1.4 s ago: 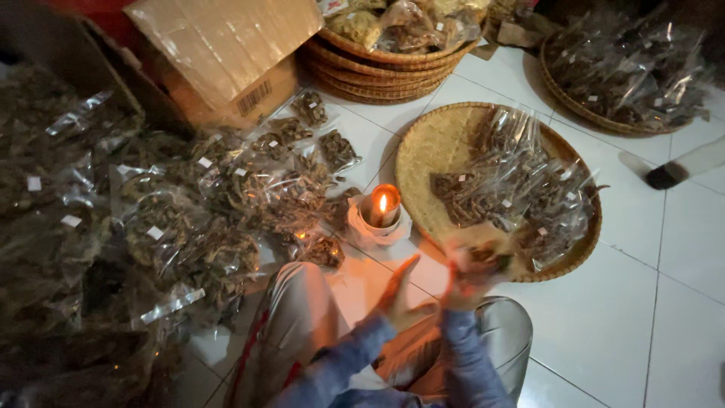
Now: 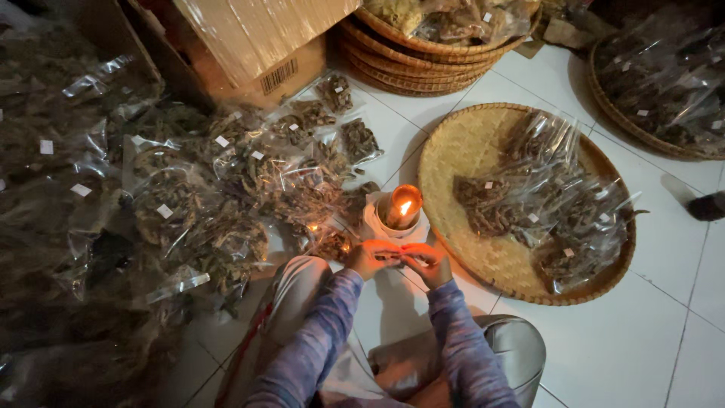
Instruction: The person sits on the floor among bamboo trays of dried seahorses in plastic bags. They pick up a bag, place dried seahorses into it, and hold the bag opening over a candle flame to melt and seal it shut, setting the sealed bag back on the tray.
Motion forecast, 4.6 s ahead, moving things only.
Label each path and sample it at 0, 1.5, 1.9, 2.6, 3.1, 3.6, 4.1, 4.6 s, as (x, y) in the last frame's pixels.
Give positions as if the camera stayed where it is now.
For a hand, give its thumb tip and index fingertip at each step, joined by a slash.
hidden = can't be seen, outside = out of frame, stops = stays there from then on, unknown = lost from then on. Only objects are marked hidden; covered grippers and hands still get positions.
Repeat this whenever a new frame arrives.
small clear plastic bag of dried seahorses: (391, 256) (395, 270) (390, 265) (393, 281) (385, 282) stops
left hand: (406, 258)/(408, 243) (390, 258)/(391, 254) (379, 255)/(385, 244) (397, 253)/(396, 236) (395, 242)/(383, 218) (397, 241)/(387, 218) (399, 234)/(385, 216) (395, 232)/(380, 216)
right hand: (397, 254)/(396, 245) (405, 257)/(409, 255) (412, 250)/(409, 244) (416, 251)/(409, 250) (414, 244)/(406, 242) (416, 242)/(409, 240) (400, 237)/(397, 237) (405, 237)/(402, 234)

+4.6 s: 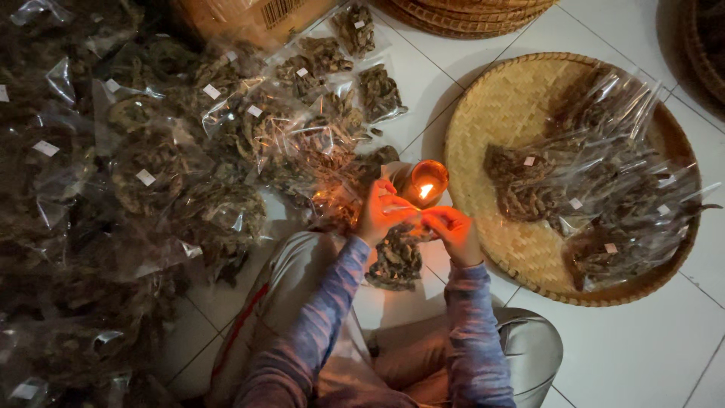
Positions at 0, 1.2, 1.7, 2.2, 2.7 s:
left hand: (414, 205)/(398, 184) (397, 210)/(402, 210) (412, 215)/(413, 209) (411, 212)/(413, 208) (417, 208)/(417, 206)
right hand: (425, 212)/(422, 207) (439, 222)/(428, 222) (437, 227)/(423, 221) (436, 221)/(428, 215) (421, 211)/(418, 208)

